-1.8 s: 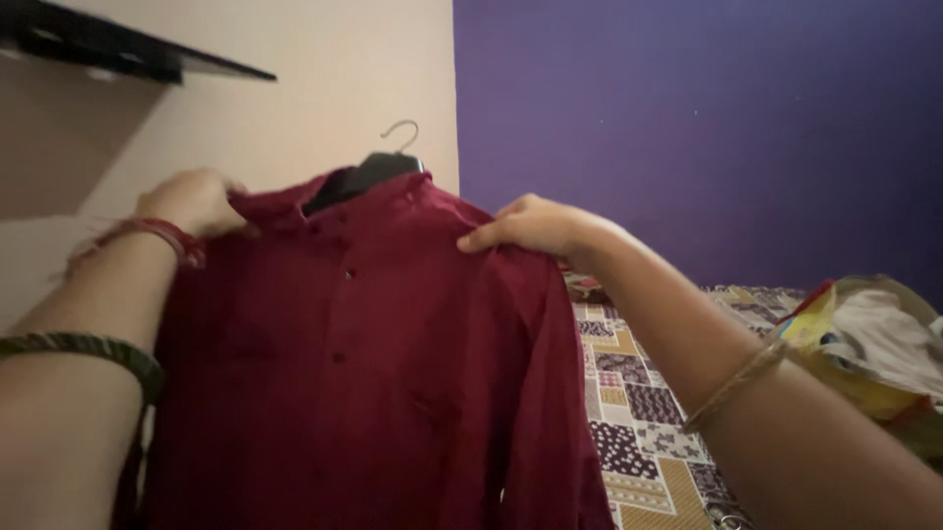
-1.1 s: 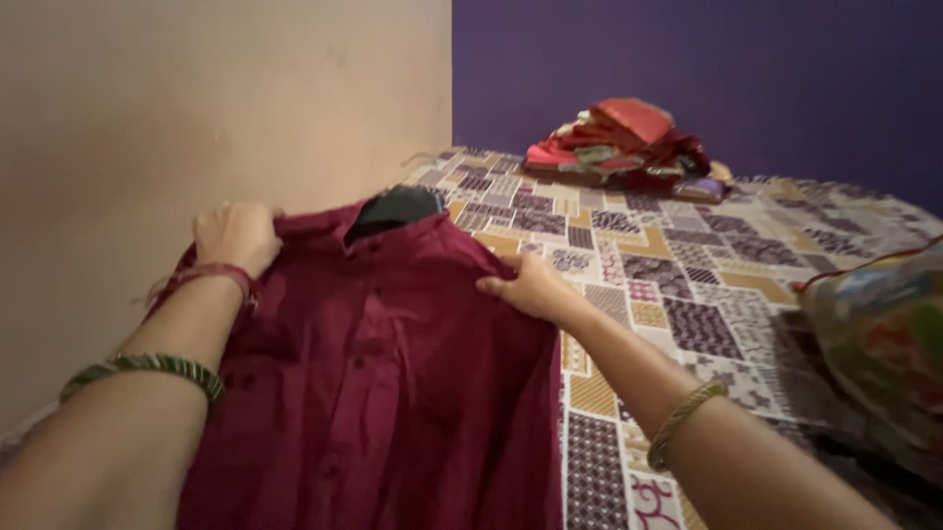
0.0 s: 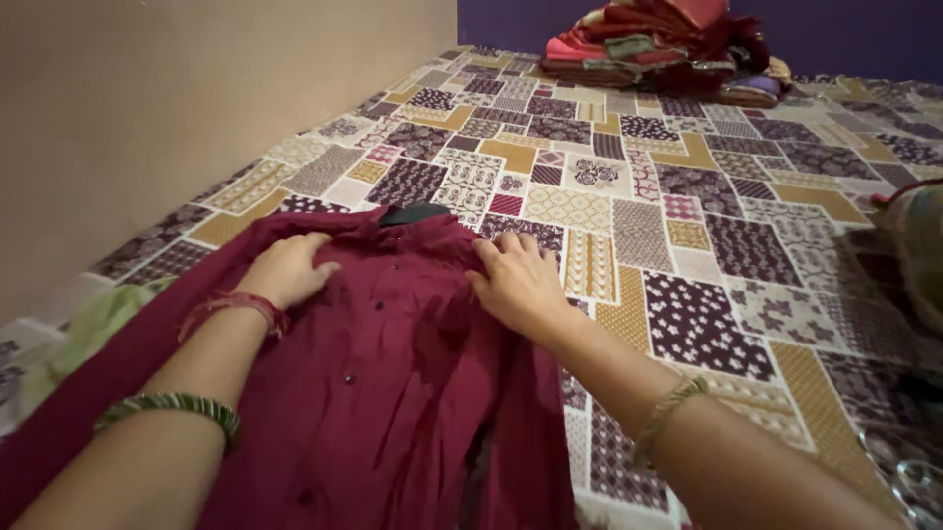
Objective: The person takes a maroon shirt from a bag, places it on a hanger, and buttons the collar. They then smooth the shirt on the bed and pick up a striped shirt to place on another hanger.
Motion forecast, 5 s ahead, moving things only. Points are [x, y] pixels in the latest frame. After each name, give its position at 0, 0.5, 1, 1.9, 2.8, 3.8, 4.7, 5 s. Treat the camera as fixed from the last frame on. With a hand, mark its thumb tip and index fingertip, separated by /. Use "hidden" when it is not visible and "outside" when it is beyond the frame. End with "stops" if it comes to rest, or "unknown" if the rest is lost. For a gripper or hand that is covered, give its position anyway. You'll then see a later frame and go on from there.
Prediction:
maroon button-up shirt: [354, 390] [281, 407] [288, 416] [276, 413] [334, 379] [381, 381] [344, 389] [343, 392]
left hand: [336, 268]/[325, 235] [432, 340]/[426, 334] [482, 419]/[448, 404] [524, 331]/[519, 329] [91, 382]/[40, 392] outside [154, 440]/[129, 433] [168, 444]/[151, 444]
right hand: [471, 278]/[479, 244] [502, 375]/[531, 376] [515, 416]/[515, 427] [752, 322]/[771, 294] [172, 462]/[192, 433] outside [178, 501]/[186, 446] [197, 526]/[203, 473]

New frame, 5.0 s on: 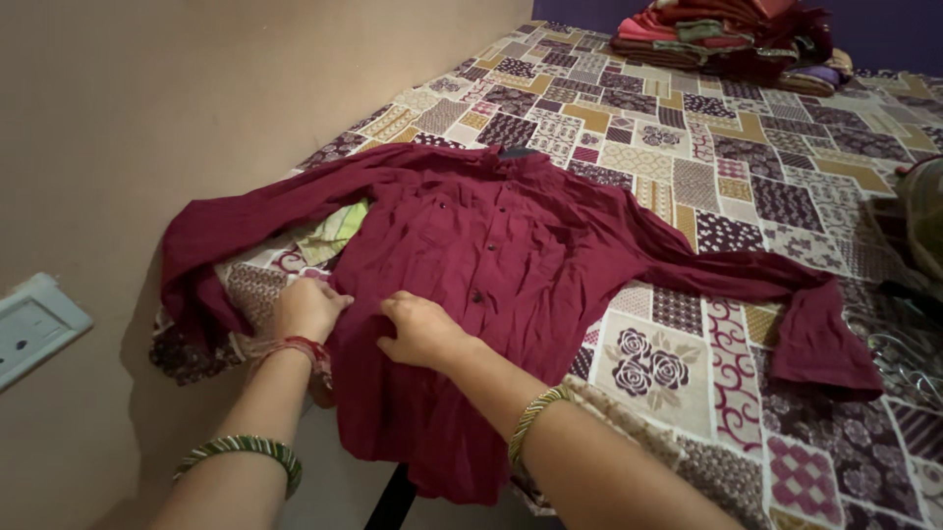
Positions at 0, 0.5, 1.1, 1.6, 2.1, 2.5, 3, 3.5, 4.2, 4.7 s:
maroon button-up shirt: [471, 280] [475, 277] [464, 276] [455, 279] [456, 276] [435, 275] [446, 271] [443, 279] [441, 274] [427, 281]
left hand: [350, 301]/[337, 300] [317, 265]/[314, 275] [312, 279]/[305, 284] [281, 272]/[269, 266] [316, 287]/[313, 275] [401, 337]/[384, 295] [442, 329]/[436, 304] [471, 325]/[451, 312] [506, 317]/[506, 320] [500, 311]/[504, 314]
right hand: [383, 346]/[383, 316] [388, 342]/[381, 301] [402, 386]/[412, 353] [396, 372]/[406, 358] [444, 366]/[436, 343] [477, 366]/[460, 339] [510, 364]/[503, 359] [551, 356]/[551, 354] [576, 355]/[563, 349] [511, 331]/[507, 337]

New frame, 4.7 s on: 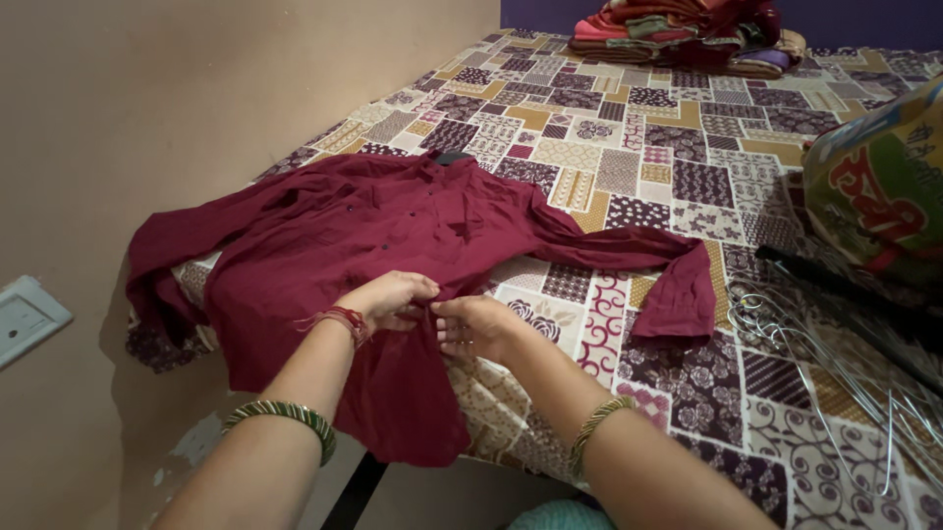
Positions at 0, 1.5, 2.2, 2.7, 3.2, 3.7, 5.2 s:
maroon button-up shirt: [361, 265] [361, 281] [365, 270] [389, 262] [401, 265] [412, 258] [414, 271]
left hand: [431, 289]/[438, 293] [451, 320]/[412, 285] [466, 284]/[456, 258] [476, 280]/[449, 247] [399, 269]/[370, 245] [362, 260]/[344, 240] [300, 171]/[271, 146]
right hand: [438, 306]/[436, 312] [447, 405]/[449, 401] [521, 284]/[517, 288] [546, 271]/[565, 266] [421, 286]/[438, 252] [371, 257]/[380, 237] [349, 239]/[360, 223]

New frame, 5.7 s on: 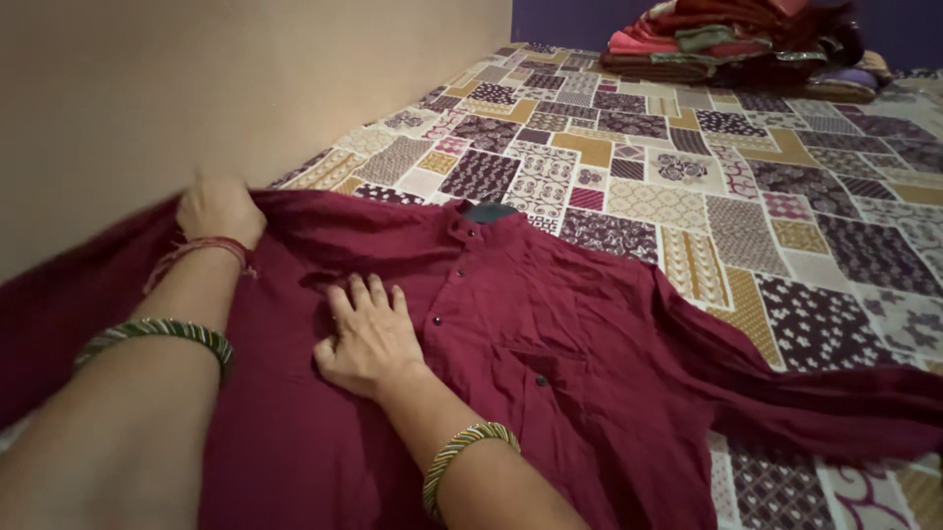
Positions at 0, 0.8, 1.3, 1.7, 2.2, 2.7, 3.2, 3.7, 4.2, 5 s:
maroon button-up shirt: [427, 375] [399, 410] [411, 391] [405, 387] [402, 387] [406, 411] [395, 430] [386, 444] [394, 452] [376, 447]
left hand: [247, 210]/[243, 200] [405, 288]/[397, 262] [421, 270]/[375, 234] [409, 277]/[373, 245] [397, 384]/[350, 335] [327, 380]/[244, 337] [365, 424]/[290, 401] [322, 470]/[203, 435] [418, 494]/[403, 440] [479, 503]/[449, 437]
right hand: [330, 344]/[342, 283] [401, 325]/[415, 288] [510, 301]/[539, 262] [497, 310]/[527, 269] [401, 441]/[424, 373] [505, 472]/[538, 401] outside/[427, 481] outside outside outside

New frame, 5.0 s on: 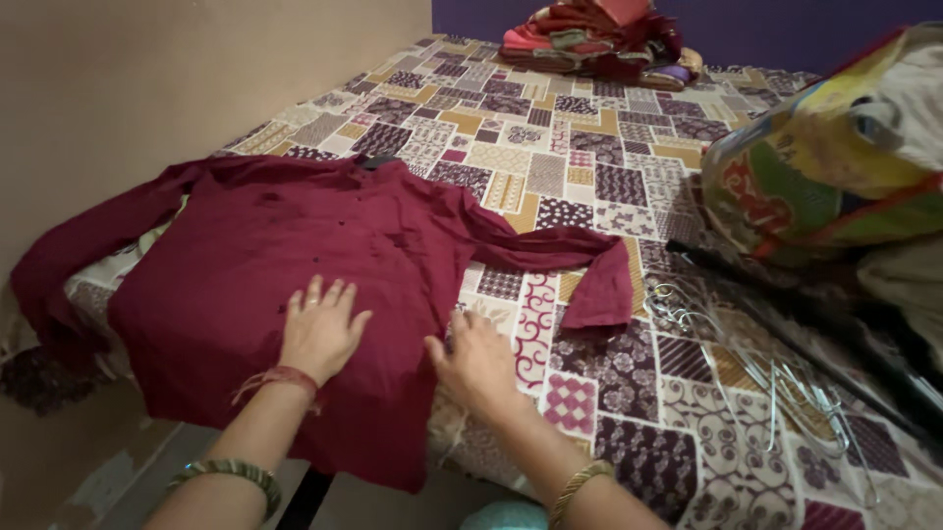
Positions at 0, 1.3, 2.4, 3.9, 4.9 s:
maroon button-up shirt: [302, 287] [311, 269] [325, 270] [398, 241] [398, 241]
yellow and green printed tote bag: [818, 169] [818, 169] [818, 169] outside [941, 151]
left hand: [366, 311]/[349, 281] [543, 258]/[532, 230] [569, 264]/[554, 228] [817, 181]/[849, 157] [782, 169]/[754, 160]
right hand: [432, 345]/[460, 321] [653, 278]/[660, 283] [635, 296]/[633, 294] [870, 163]/[875, 161] [876, 126]/[872, 154]

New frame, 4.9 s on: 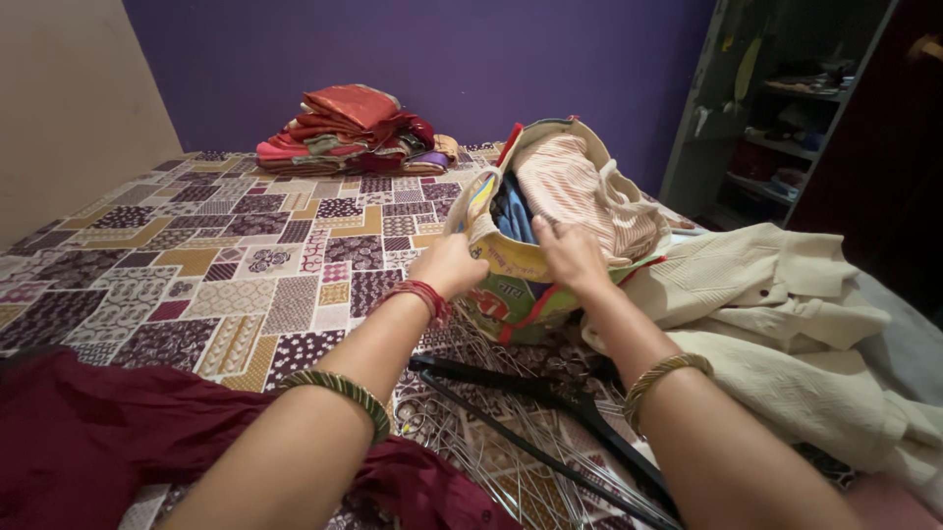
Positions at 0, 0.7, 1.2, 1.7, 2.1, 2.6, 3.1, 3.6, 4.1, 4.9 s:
black plastic hanger: [553, 397] [553, 397] [553, 397] [553, 397] [553, 397] [553, 397] [553, 397] [588, 448] [573, 434] [510, 444]
beige striped shirt: [575, 194] [573, 185] [543, 237] [476, 278] [341, 322] [317, 501] outside outside stops
yellow and green printed tote bag: [523, 272] [541, 282] [525, 310] stops
left hand: [480, 266]/[463, 257] [505, 251]/[504, 223] [446, 181]/[484, 237] [422, 252]/[430, 254] [340, 204]/[358, 203] [343, 321]/[333, 326] [372, 417]/[362, 408] [439, 416]/[439, 396] [436, 404]/[432, 385] [336, 349]/[317, 321]
right hand: [537, 216]/[553, 232] [590, 176]/[573, 195] [484, 221]/[454, 240] [389, 326]/[389, 322] [415, 329]/[423, 302] [406, 379]/[403, 335] [403, 508]/[398, 458] [494, 429]/[503, 418] [506, 432]/[513, 421] [448, 369]/[457, 351]

